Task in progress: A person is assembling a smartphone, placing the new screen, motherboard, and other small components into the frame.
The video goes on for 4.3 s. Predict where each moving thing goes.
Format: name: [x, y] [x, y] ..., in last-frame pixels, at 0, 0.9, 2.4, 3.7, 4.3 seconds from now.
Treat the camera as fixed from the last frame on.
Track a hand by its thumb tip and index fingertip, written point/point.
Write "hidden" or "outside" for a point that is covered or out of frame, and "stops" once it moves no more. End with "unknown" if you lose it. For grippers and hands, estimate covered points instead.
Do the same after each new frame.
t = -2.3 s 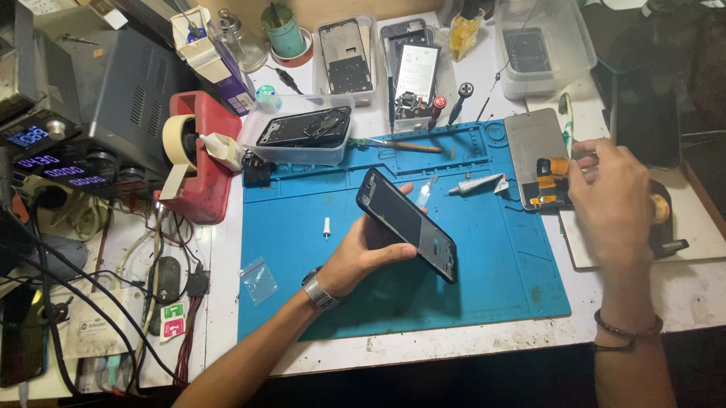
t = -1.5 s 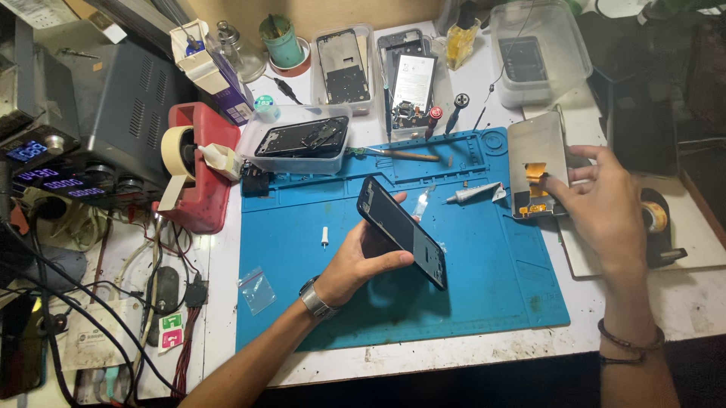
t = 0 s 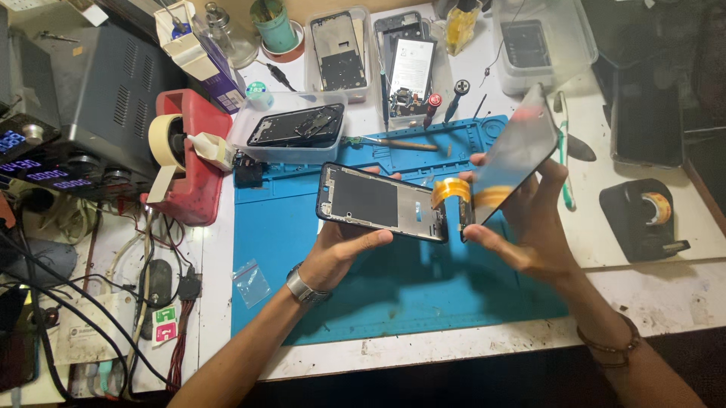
black smartphone frame: [381, 202] [378, 202] [364, 196] [357, 191] [355, 195]
phone screen with orange flex cable: [512, 156] [445, 173] [375, 185] [371, 172] [364, 180]
left hand: [388, 236]/[374, 175] [383, 233]/[372, 170] [372, 220]/[366, 184] [370, 214]/[369, 176] [370, 214]/[367, 182]
right hand: [469, 232]/[518, 165] [459, 240]/[477, 171] [403, 231]/[410, 167] [385, 225]/[405, 174] [381, 229]/[386, 182]

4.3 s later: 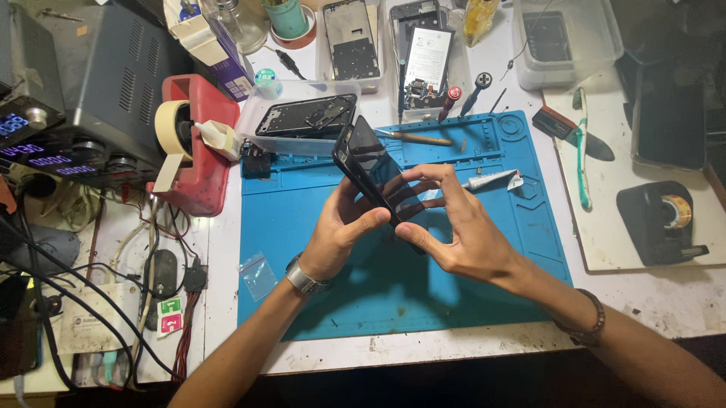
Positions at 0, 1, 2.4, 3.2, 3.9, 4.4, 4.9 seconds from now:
black smartphone frame: [370, 190] [365, 184] [344, 185] [349, 191] [374, 202] [408, 241] [420, 250]
phone screen with orange flex cable: [381, 176] [371, 176] [346, 180] [352, 186] [374, 202] [408, 241] [420, 250]
left hand: [385, 210]/[381, 177] [387, 217]/[380, 168] [336, 180]/[361, 153] [337, 182]/[370, 158] [380, 197]/[387, 169] [417, 242]/[433, 203] [423, 247]/[441, 205]
right hand: [398, 227]/[404, 178] [388, 236]/[392, 182] [407, 220]/[382, 206] [411, 228]/[384, 216] [382, 270]/[371, 252] [433, 192]/[428, 156] [427, 202]/[426, 208]

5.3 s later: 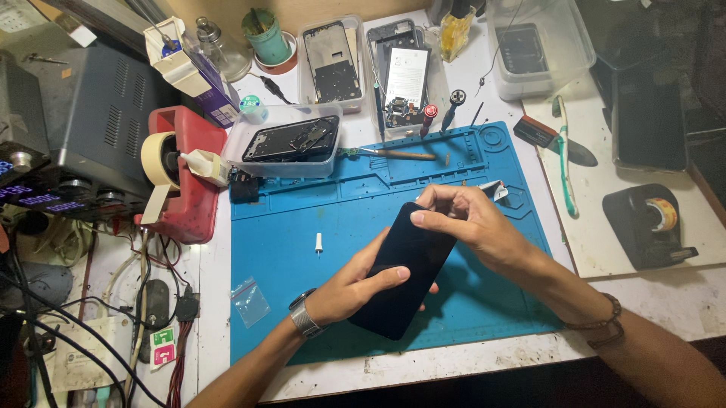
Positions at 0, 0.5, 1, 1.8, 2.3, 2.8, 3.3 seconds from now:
black smartphone frame: [403, 271] [382, 244] [353, 220] [367, 200] [368, 209] [395, 234] [398, 256]
phone screen with orange flex cable: [403, 271] [382, 244] [353, 220] hidden hidden hidden hidden
left hand: [399, 262]/[413, 218] [393, 248]/[403, 206] [359, 221]/[361, 194] [340, 211]/[366, 199] [332, 202]/[344, 195] [364, 219]/[378, 225] [391, 239]/[382, 242]
right hand: [410, 222]/[410, 229] [405, 219]/[409, 164] [388, 254]/[384, 243] [408, 234]/[390, 223] [399, 230]/[397, 210] [401, 235]/[394, 210] [479, 187]/[458, 170]

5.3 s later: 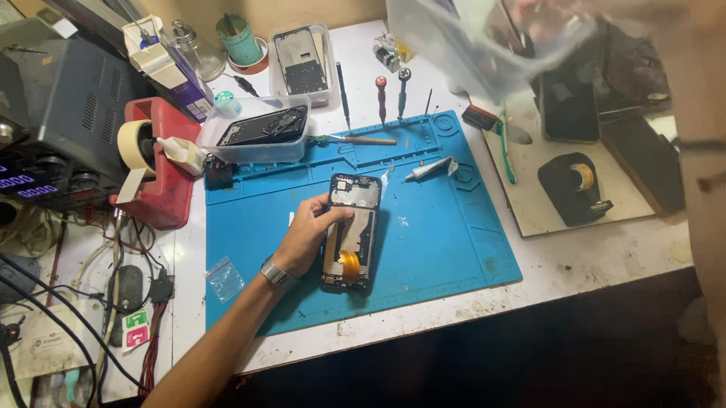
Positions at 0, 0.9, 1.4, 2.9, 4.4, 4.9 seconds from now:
black smartphone frame: [351, 232] [338, 213] [335, 215] [362, 242] [361, 241] [361, 251]
clear plastic tub with battery and phone parts: [488, 40] [417, 217] stops
small blue motherboard: [360, 92] [360, 92] [360, 92] [370, 192] [367, 195] [368, 201]
left hand: [358, 211]/[359, 211] [347, 192]/[348, 183] [337, 192]/[341, 180] [364, 216]/[378, 197] [351, 204]/[374, 193] [348, 206]/[369, 218]
right hand: [549, 27]/[524, 27] [425, 177]/[427, 178] [437, 195]/[440, 194] [387, 193]/[384, 178] [386, 206]/[377, 186] [385, 208]/[378, 194]

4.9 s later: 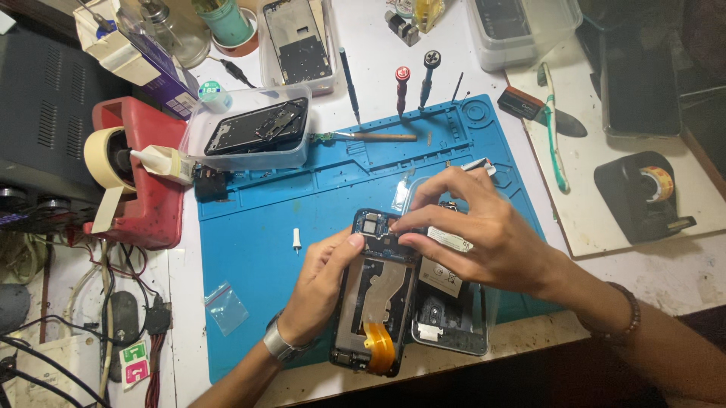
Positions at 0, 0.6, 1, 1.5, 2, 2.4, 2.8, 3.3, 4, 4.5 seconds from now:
black smartphone frame: [377, 292] [376, 301] [377, 307] [378, 311] [370, 303] [365, 298] [345, 264] [345, 270] [349, 272] [354, 270]
small blue motherboard: [386, 235] [392, 246] [395, 252] [400, 256] [390, 248] [385, 242] [351, 204] [352, 209] [357, 211] [368, 213]
left hand: [359, 237]/[386, 247] [363, 245]/[391, 253] [373, 253]/[402, 251] [378, 258]/[403, 258] [368, 248]/[397, 244] [362, 246]/[386, 242] [330, 208]/[348, 215] [333, 210]/[358, 224] [338, 211]/[361, 222] [348, 219]/[357, 191]
right hand: [408, 245]/[399, 229] [410, 242]/[431, 257] [411, 248]/[437, 254] [404, 247]/[416, 256] [397, 239]/[373, 222] [400, 241]/[364, 202] [462, 185]/[494, 202] [477, 192]/[448, 165] [445, 201]/[421, 194] [444, 212]/[431, 209]

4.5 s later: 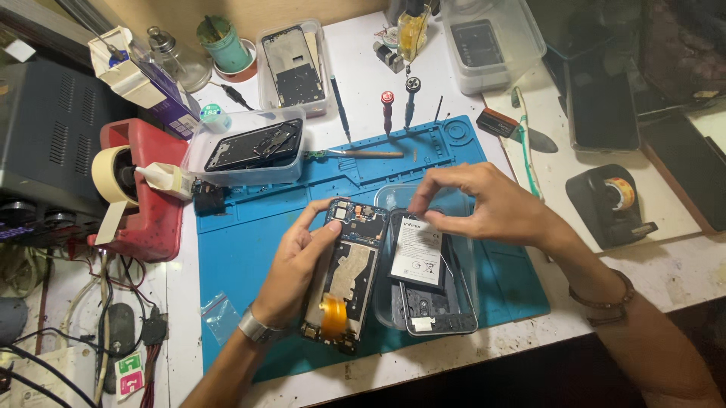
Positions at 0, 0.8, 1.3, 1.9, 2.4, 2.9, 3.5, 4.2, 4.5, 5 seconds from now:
tiny camera module: hidden [420, 211] [416, 202] [397, 193] [401, 200] [400, 196] [400, 196] [397, 195] [403, 194] [409, 184]
left hand: [338, 225]/[346, 200] [340, 224]/[332, 194] [413, 208]/[414, 205] [389, 198]/[390, 208] [395, 197]/[397, 205] [394, 198]/[396, 206] [389, 197]/[393, 195] [386, 195]/[391, 193] [391, 195]/[396, 193] [346, 185]/[346, 182]
right hand: [426, 217]/[414, 214] [420, 213]/[406, 193] [420, 207]/[411, 191] [405, 218]/[409, 188] [405, 211]/[410, 200] [411, 205]/[413, 201] [421, 198]/[409, 193] [427, 190]/[421, 191] [411, 200]/[407, 190] [416, 188]/[409, 180]

